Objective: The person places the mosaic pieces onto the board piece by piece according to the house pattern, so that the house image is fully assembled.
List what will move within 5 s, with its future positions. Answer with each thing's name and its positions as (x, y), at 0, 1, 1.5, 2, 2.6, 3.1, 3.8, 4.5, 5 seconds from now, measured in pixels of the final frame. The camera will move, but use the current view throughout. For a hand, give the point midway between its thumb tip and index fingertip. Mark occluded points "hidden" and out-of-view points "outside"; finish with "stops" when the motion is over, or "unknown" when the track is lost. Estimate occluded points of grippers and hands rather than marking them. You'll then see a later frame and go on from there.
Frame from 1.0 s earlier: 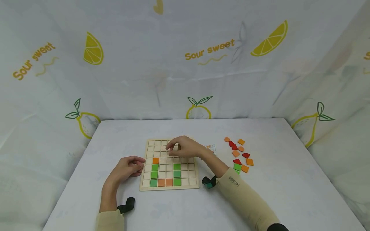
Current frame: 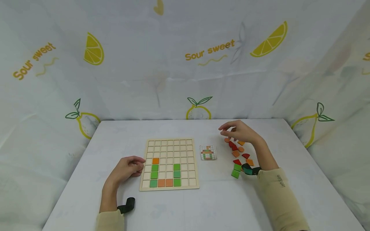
orange square tile: (241, 143) (241, 142) (241, 142) (241, 142) (231, 139) (213, 138) (184, 145) (165, 156) (162, 160)
right hand: (225, 133) (246, 142) (246, 144) (246, 144) (236, 141) (217, 140) (187, 147) (168, 158) (165, 162)

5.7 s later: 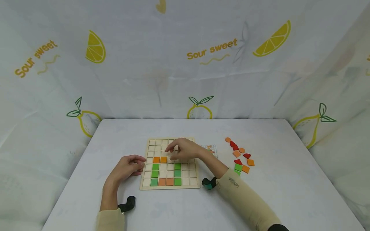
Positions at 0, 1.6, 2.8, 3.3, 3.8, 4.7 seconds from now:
peach square tile: (236, 153) (236, 153) (237, 153) (231, 149) (213, 146) (177, 152)
right hand: (172, 157) (241, 153) (242, 155) (236, 151) (218, 149) (180, 154)

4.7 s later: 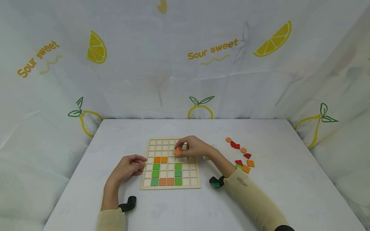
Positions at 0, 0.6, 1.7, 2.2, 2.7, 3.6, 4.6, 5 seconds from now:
peach square tile: (177, 152) (170, 159) stops
orange square tile: (250, 164) (250, 164) (250, 164) (250, 164) (250, 164) (251, 163) (247, 158) (227, 148)
right hand: (181, 154) (174, 160) (202, 149) (233, 149) (251, 159) (255, 165) (251, 160) (231, 151)

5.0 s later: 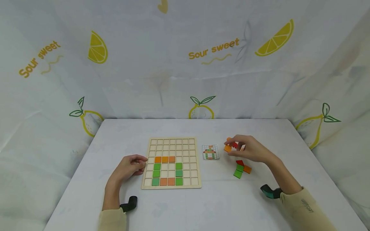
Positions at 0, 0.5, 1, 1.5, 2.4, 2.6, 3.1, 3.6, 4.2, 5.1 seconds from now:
orange square tile: (228, 148) (199, 145) (181, 153) (179, 158) stops
right hand: (232, 151) (202, 147) (185, 154) (182, 159) (182, 160) (182, 160) (196, 150) (228, 141) (243, 146) (242, 149)

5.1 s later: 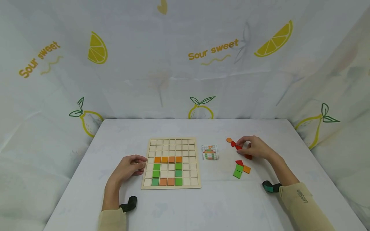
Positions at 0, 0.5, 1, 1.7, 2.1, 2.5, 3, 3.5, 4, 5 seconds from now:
red quarter-circle tile: (238, 147) (239, 147) (227, 143) (200, 146) (188, 154) (185, 157) stops
right hand: (242, 150) (242, 149) (231, 146) (203, 150) (191, 158) (188, 161) (190, 158) (202, 148) (224, 139) (238, 147)

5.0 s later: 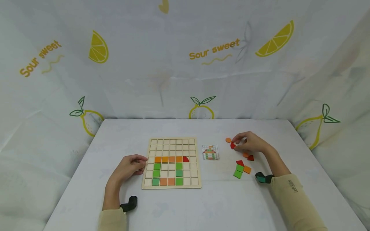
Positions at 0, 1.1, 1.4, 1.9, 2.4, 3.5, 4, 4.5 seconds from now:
red quarter-circle tile: (233, 146) (224, 145) (212, 143) (185, 148) (164, 154) (151, 160) stops
right hand: (238, 147) (231, 147) (218, 146) (191, 150) (170, 155) (158, 159) (171, 148) (202, 138)

